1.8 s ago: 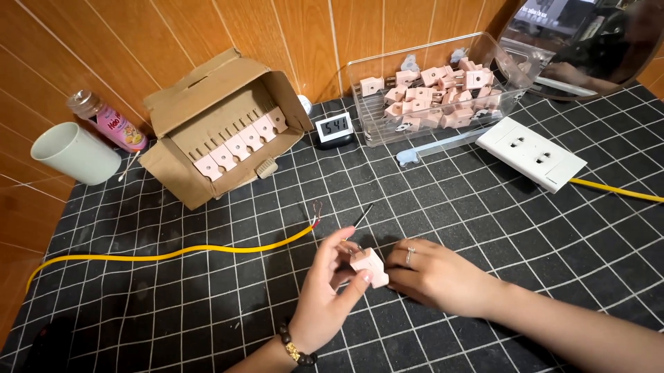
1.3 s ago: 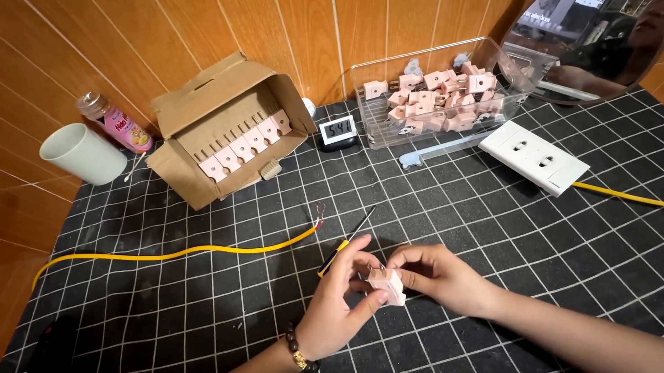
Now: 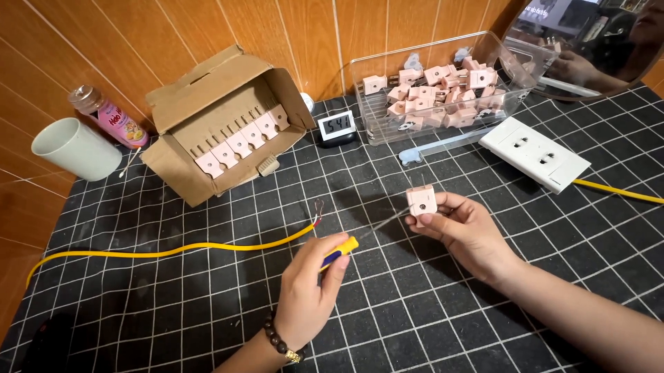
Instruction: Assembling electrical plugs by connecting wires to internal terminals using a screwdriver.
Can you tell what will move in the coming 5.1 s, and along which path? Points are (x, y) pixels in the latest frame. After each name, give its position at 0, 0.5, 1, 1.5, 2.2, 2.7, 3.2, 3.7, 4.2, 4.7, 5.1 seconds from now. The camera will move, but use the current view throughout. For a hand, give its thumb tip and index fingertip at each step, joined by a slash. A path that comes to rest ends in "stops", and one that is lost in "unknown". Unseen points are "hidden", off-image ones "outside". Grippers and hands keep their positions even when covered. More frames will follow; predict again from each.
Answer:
pink two-pin plug: (421, 201) (419, 206) (413, 216) (411, 214) (413, 214) (412, 217) (420, 210) (418, 215) (413, 224) stops
yellow and blue screwdriver: (351, 245) (356, 257) (352, 260) (354, 254) (356, 251) (355, 259) (355, 258) (356, 266) (362, 263) (362, 262) (366, 258)
left hand: (343, 260)/(346, 239) (352, 271)/(354, 245) (354, 270)/(362, 259) (347, 264)/(350, 241) (345, 264)/(359, 253) (359, 272)/(355, 248) (356, 275)/(354, 251) (360, 280)/(360, 261) (363, 274)/(363, 258) (361, 277)/(361, 256) (360, 274)/(364, 268)
right hand: (424, 220)/(418, 203) (420, 228)/(419, 211) (415, 237)/(418, 216) (413, 233)/(417, 217) (412, 234)/(418, 221) (411, 235)/(419, 222) (417, 229)/(414, 210) (416, 236)/(422, 225) (410, 240)/(418, 230) stops

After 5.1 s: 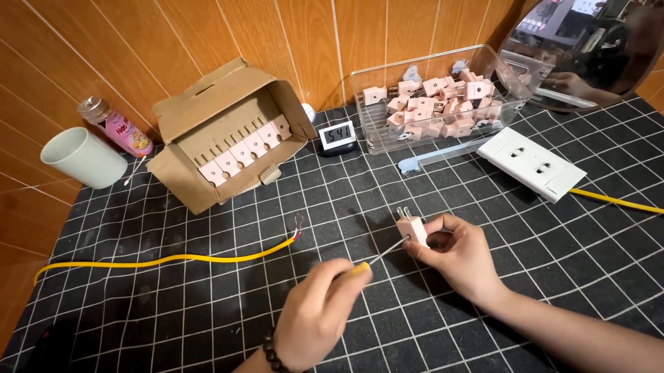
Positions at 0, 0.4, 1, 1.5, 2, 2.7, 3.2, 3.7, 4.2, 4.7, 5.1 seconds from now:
pink two-pin plug: (412, 230) (407, 235) (418, 218) (418, 221) (423, 227) (418, 233) (426, 243) (414, 225) (416, 219) (414, 226) (418, 230)
yellow and blue screwdriver: (362, 267) (361, 273) (356, 267) (360, 276) (362, 275) (363, 276) (361, 288) (357, 280) (364, 287) (368, 289) (361, 284)
left hand: (358, 282)/(362, 277) (366, 288)/(363, 266) (352, 281)/(355, 259) (350, 287)/(359, 267) (351, 275)/(369, 272) (359, 282)/(362, 262) (354, 281)/(378, 285) (364, 289)/(373, 262) (364, 289)/(387, 303) (365, 289)/(390, 306) (366, 290)/(375, 284)
right hand: (407, 248)/(417, 241) (405, 250)/(414, 241) (413, 236)/(416, 224) (415, 243)/(418, 228) (417, 245)/(428, 232) (414, 249)/(422, 238) (423, 256)/(437, 241) (414, 244)/(422, 224) (414, 241)/(411, 224) (412, 249)/(417, 233) (416, 250)/(422, 233)

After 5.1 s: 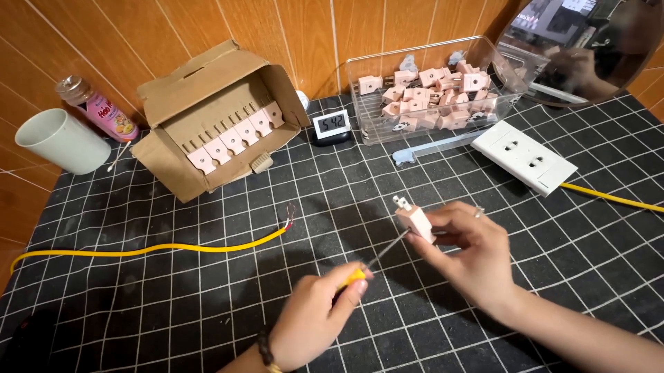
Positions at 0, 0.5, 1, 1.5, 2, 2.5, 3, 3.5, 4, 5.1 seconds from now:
pink two-pin plug: (415, 222) (420, 236) (400, 228) (399, 245) (285, 121) (269, 99) (259, 86) stops
yellow and blue screwdriver: (357, 276) (356, 292) (356, 267) (346, 266) (335, 264) (335, 264) (335, 264) (335, 264) hidden (330, 246)
pink plug body: (369, 84) (369, 84) (369, 84) (369, 84) (369, 84) (369, 84) (369, 84) hidden hidden (412, 205)
left hand: (361, 282)/(370, 276) (357, 278)/(381, 297) (359, 273)/(352, 268) (375, 283)/(365, 243) (278, 128)/(283, 116) (252, 110)/(264, 101) (260, 117)/(263, 108) (379, 80)/(385, 90) (380, 78)/(374, 70) (325, 248)/(331, 227)
right hand: (412, 242)/(419, 225) (417, 243)/(431, 233) (400, 245)/(404, 230) (399, 260)/(398, 243) (384, 271)/(372, 256) (382, 273)/(373, 269) (380, 271)/(373, 269) (383, 275)/(377, 272) (384, 271)/(378, 269) (414, 219)/(416, 186)

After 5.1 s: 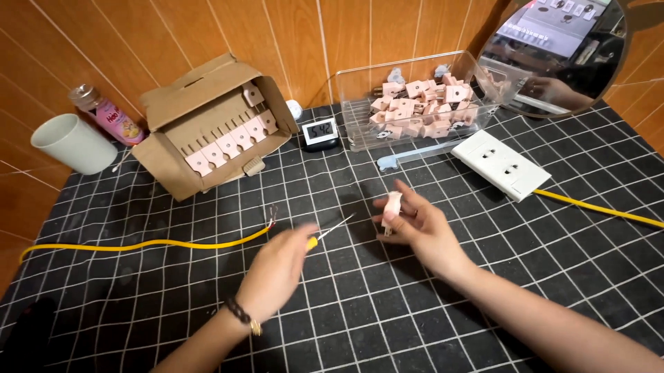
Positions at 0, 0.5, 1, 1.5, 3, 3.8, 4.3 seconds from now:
yellow and blue screwdriver: (311, 243) (329, 253) (317, 239) (319, 243) (320, 237) stops
pink plug body: (392, 207) (394, 204) (392, 219) (394, 213) (394, 213) (385, 220) (388, 217)
left hand: (306, 245)/(313, 226) (333, 261)/(333, 244) (316, 245)/(318, 230) (319, 247)/(321, 234) (311, 248)/(321, 233) (311, 243)/(316, 228) (314, 247)/(317, 224)
right hand: (387, 218)/(393, 189) (397, 201)/(375, 191) (390, 218)/(368, 197) (397, 200)/(367, 194) (386, 225)/(376, 205) (380, 231)/(372, 206) (381, 232)/(372, 207)

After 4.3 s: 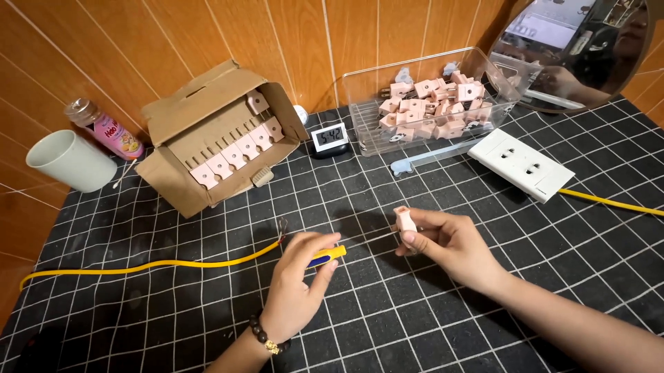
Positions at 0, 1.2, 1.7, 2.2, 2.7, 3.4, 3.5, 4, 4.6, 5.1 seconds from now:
yellow and blue screwdriver: (337, 252) (336, 252) (339, 253) (337, 259) (337, 253) (346, 265) (346, 261) (341, 257) stops
left hand: (336, 261)/(338, 237) (332, 256)/(331, 228) (325, 252)/(340, 247) (329, 255)/(340, 254) (335, 259)/(341, 246) (343, 267)/(344, 253) (344, 266)/(344, 253) (334, 259)/(342, 251) (337, 263)/(345, 253) (335, 261)/(341, 247)
right hand: (406, 242)/(394, 215) (404, 242)/(391, 218) (404, 241)/(396, 219) (402, 245)/(394, 222) (402, 245)/(398, 224) (410, 227)/(403, 217) (409, 226)/(393, 217) (408, 225)/(385, 218) (414, 215)/(390, 223) (413, 219)/(391, 225)

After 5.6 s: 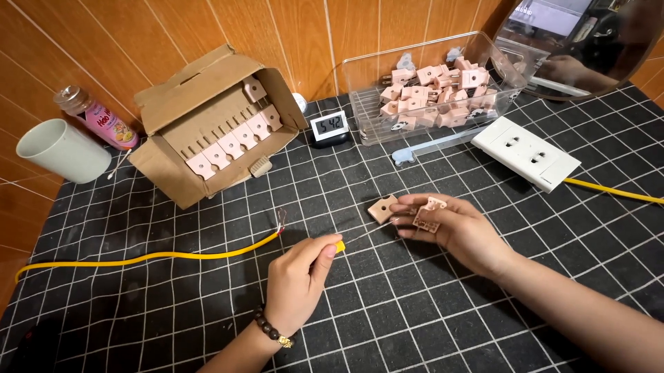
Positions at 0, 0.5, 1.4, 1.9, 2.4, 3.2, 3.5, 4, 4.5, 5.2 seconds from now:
pink plug body: (430, 214) (428, 213) (451, 199) (445, 192) stops
metal plug prong: hidden hidden (417, 245) (417, 245) (414, 237) (408, 223) stops
left hand: (331, 249)/(339, 239) (331, 249)/(339, 240) (330, 249)/(337, 240) (329, 248)/(337, 239) (330, 249)/(337, 242) (342, 262)/(339, 243) (342, 260)/(340, 245) (340, 257)/(341, 243) (335, 258)/(344, 243) (331, 254)/(343, 243)
right hand: (421, 211)/(398, 202) (416, 220)/(393, 209) (430, 196)/(425, 192) (419, 239)/(418, 226) (421, 239)/(420, 233) (412, 227)/(402, 222) (416, 224)/(401, 218) (415, 223)/(401, 216) (415, 224)/(401, 217) (412, 230)/(401, 219)

